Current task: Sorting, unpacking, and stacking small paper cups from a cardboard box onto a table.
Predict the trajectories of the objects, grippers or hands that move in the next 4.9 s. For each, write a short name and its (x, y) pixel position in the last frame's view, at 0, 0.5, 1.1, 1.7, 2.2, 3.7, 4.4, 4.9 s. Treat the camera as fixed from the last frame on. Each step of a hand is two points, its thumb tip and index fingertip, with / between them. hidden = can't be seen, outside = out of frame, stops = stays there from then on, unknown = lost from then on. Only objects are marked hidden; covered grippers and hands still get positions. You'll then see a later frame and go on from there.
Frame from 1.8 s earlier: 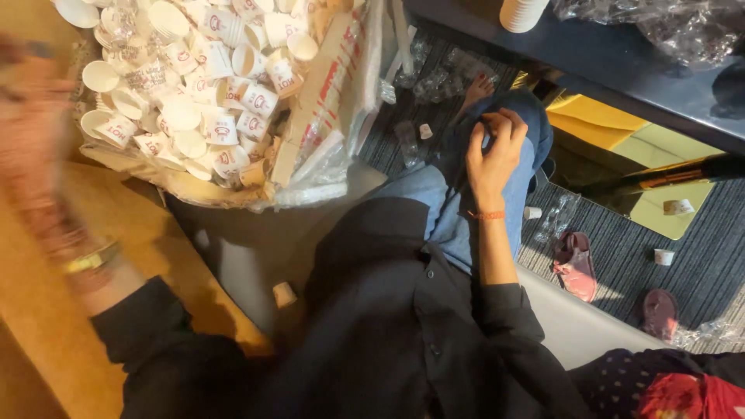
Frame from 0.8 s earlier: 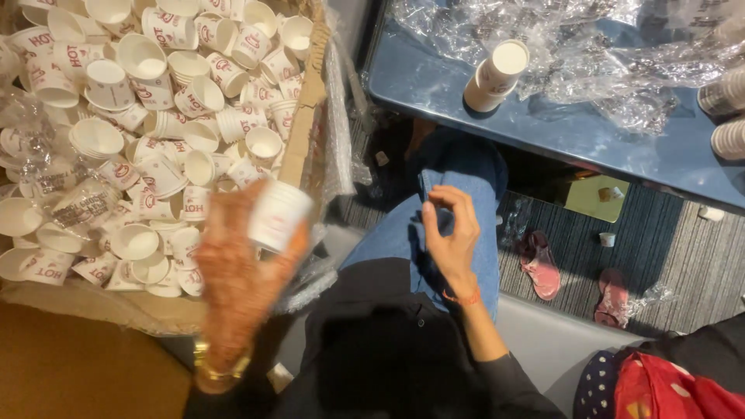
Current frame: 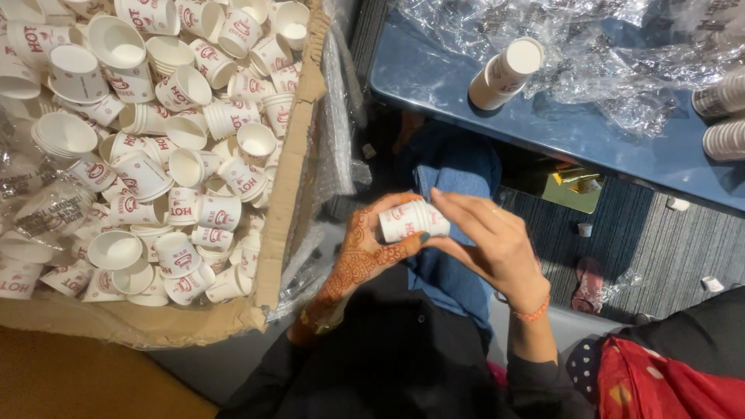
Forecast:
small bunch of paper cups: (403, 221) (389, 213) (393, 210) (401, 222) (401, 223) (400, 229) (396, 218) (400, 215)
white paper cup with red print: (434, 220) (556, 35) (516, 59) (516, 59) (516, 59) (516, 59) (516, 59) hidden
white paper cup with red print: hidden hidden hidden hidden hidden (429, 223) (573, 59) (524, 35)
left hand: (421, 240)/(415, 198) (405, 227)/(401, 187) (409, 221)/(403, 188) (418, 232)/(412, 200) (418, 235)/(410, 201) (418, 238)/(415, 203) (399, 219)/(401, 202) (405, 218)/(406, 200)
right hand: (432, 242)/(437, 191) (527, 64)/(570, 28) (497, 168)/(555, 150) (603, 136)/(654, 131) outside (444, 249)/(450, 202) (531, 97)/(634, 42) (493, 46)/(536, 15)

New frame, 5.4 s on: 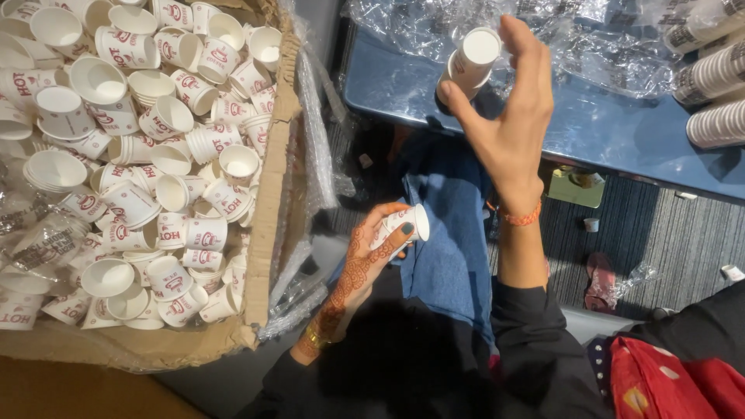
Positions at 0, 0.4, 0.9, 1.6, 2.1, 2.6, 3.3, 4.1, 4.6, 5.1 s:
tall stack of paper cups: (467, 70) (467, 70) (467, 70) (467, 70) (467, 70) (483, 69) (474, 70) (479, 70) (486, 75) (492, 75)
small bunch of paper cups: (403, 226) (408, 229) (427, 128) (483, 54) hidden hidden hidden hidden hidden hidden
white paper cup with red print: hidden (419, 227) (451, 212) (459, 207) (559, 49) (494, 54) (485, 55) (491, 54) (500, 61) (510, 63)
handful of paper cups: hidden hidden hidden hidden hidden hidden hidden (112, 99) (103, 107) (169, 168)
left hand: (411, 230)/(411, 211) (406, 217)/(413, 207) (461, 147)/(424, 106) (499, 82)/(479, 29) (498, 89)/(479, 36) (493, 97)/(474, 30) (350, 270)/(315, 205) (204, 132)/(153, 108) (149, 144)/(118, 130) (216, 234)/(211, 217)
right hand: (454, 87)/(503, 38) (411, 235)/(414, 204) (438, 213)/(453, 195) (455, 206)/(467, 198) (551, 83)/(568, 32) (471, 78)/(510, 41) (463, 85)/(505, 47) (468, 84)/(505, 47) (475, 91)/(515, 51) (485, 114)/(541, 75)

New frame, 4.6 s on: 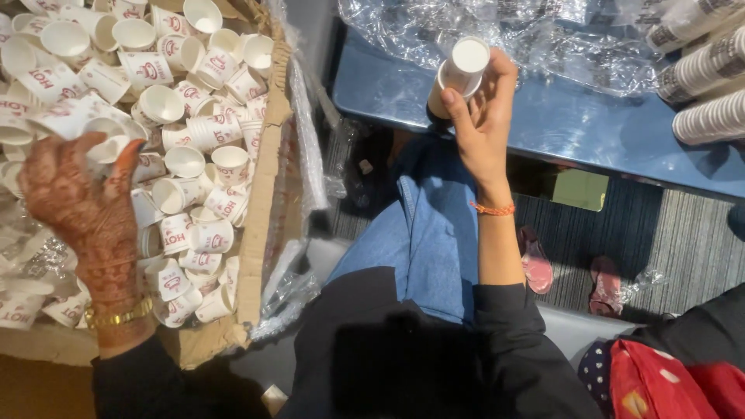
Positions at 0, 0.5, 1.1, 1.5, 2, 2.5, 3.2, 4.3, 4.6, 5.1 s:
tall stack of paper cups: (456, 79) (462, 78) (462, 78) (462, 78) (462, 78) (462, 78) (429, 79) (475, 64) (464, 74) (464, 74)
handful of paper cups: (84, 126) (155, 180) (408, 241) (391, 236) (399, 254) (400, 253) (391, 245) (390, 248) (391, 251) (400, 268)
white paper cup with red print: hidden hidden hidden (409, 234) (530, 93) (468, 54) hidden hidden hidden hidden
white paper cup with red print: hidden hidden hidden hidden (397, 232) (401, 230) (393, 219) (393, 224) (394, 227) (414, 213)
left hand: (131, 160)/(100, 148) (191, 244)/(188, 228) (375, 224)/(412, 213) (372, 229)/(396, 217) (379, 224)/(402, 229) (380, 224)/(404, 227) (369, 216)/(396, 218) (371, 217)/(395, 220) (374, 218)/(397, 221) (389, 224)/(408, 228)
right hand: (447, 95)/(484, 54) (457, 116)/(509, 76) (407, 226)/(400, 215) (394, 231)/(403, 209) (505, 99)/(564, 69) (420, 91)/(491, 47) (416, 102)/(442, 49) (442, 90)/(450, 85) (436, 129)/(418, 90) (394, 246)/(389, 209)

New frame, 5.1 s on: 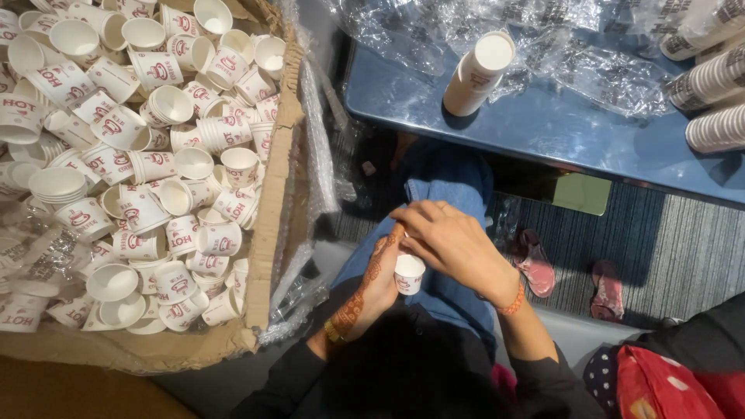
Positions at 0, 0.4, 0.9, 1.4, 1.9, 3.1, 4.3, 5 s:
handful of paper cups: (409, 268) (407, 268) (424, 261) (415, 242) (440, 219) (520, 66) stops
white paper cup with red print: (423, 214) (450, 196) (491, 34) (493, 53) (493, 53) hidden hidden hidden
left hand: (396, 225)/(414, 230) (393, 216)/(416, 227) (410, 231)/(433, 237) (400, 219)/(428, 225) (425, 212)/(423, 185) (519, 119)/(469, 45) unknown
right hand: (402, 246)/(398, 209) (430, 212)/(445, 175) (477, 61)/(512, 20) (448, 170)/(479, 126) (438, 226)/(447, 189) (426, 223)/(429, 209) (432, 222)/(434, 208) (404, 236)/(434, 194)

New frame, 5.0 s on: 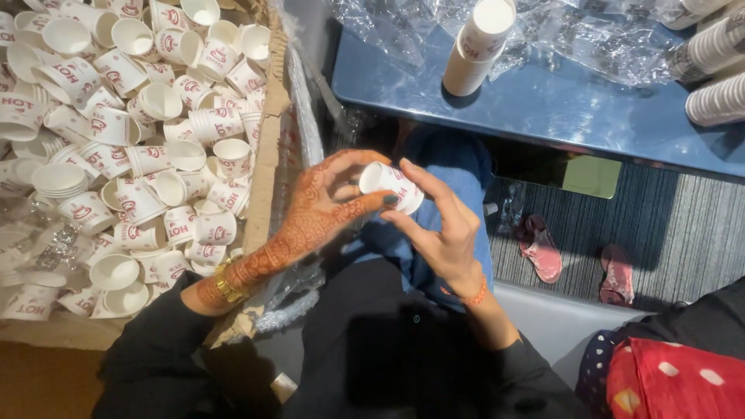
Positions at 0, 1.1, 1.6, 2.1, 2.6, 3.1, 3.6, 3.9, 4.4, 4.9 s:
few nested paper cups: (391, 189) (487, 10) (489, 22) (500, 22) (500, 22) hidden hidden hidden hidden hidden
clear plastic sleeve: (378, 26) (378, 26) (378, 26) (378, 26) (420, 32) (415, 137) (441, 209) (430, 236) (465, 238) (442, 215)
left hand: (385, 200)/(384, 164) (506, 20)/outside (500, 59)/(482, 6) (428, 39)/(416, 1) (404, 53)/(419, 10) (415, 78)/(423, 37) (450, 148)/(458, 94) (444, 138)/(457, 126) (453, 175)/(461, 153) (444, 149)/(456, 146)
right hand: (385, 212)/(411, 167) (476, 93)/(545, 61) (496, 108)/(555, 83) (538, 140)/(567, 125) (457, 191)/(471, 174) (485, 180)/(506, 157) (460, 174)/(485, 135) (459, 169)/(489, 120) (481, 148)/(512, 113) (478, 154)/(492, 116)

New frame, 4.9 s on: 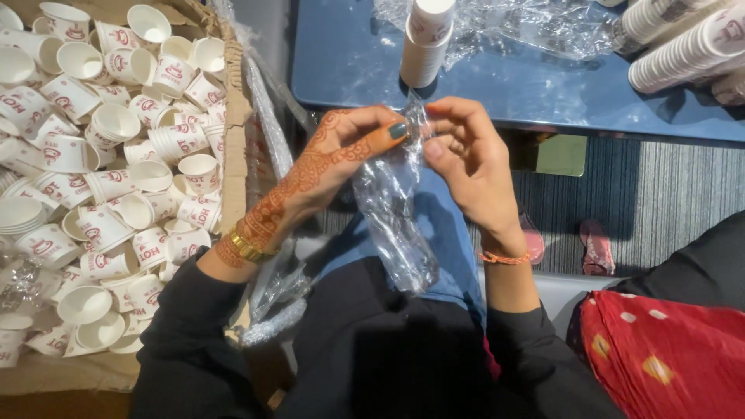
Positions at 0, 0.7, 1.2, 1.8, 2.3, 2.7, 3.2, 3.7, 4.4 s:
tall stack of paper cups: (426, 44) (426, 44) (426, 44) (426, 44) (413, 41) (401, 45) (396, 56) (391, 51) (396, 56)
clear plastic sleeve: (393, 204) (458, 204) (393, 41) (423, 5) (416, 26) (404, 37) (400, 50) (395, 47) (399, 51)
left hand: (395, 143)/(407, 138) (403, 139)/(423, 143) (394, 44)/(411, 14) outside (387, 30)/(399, 13) (383, 42)/(380, 39) (382, 46)/(372, 31) (336, 45)/(321, 34) (424, 81)/(378, 35)
right hand: (430, 143)/(438, 106) (444, 138)/(442, 133) (465, 45)/(456, 21) outside (439, 36)/(437, 16) (426, 63)/(421, 47) (410, 86)/(413, 45) (379, 86)/(407, 42) (404, 97)/(414, 77)

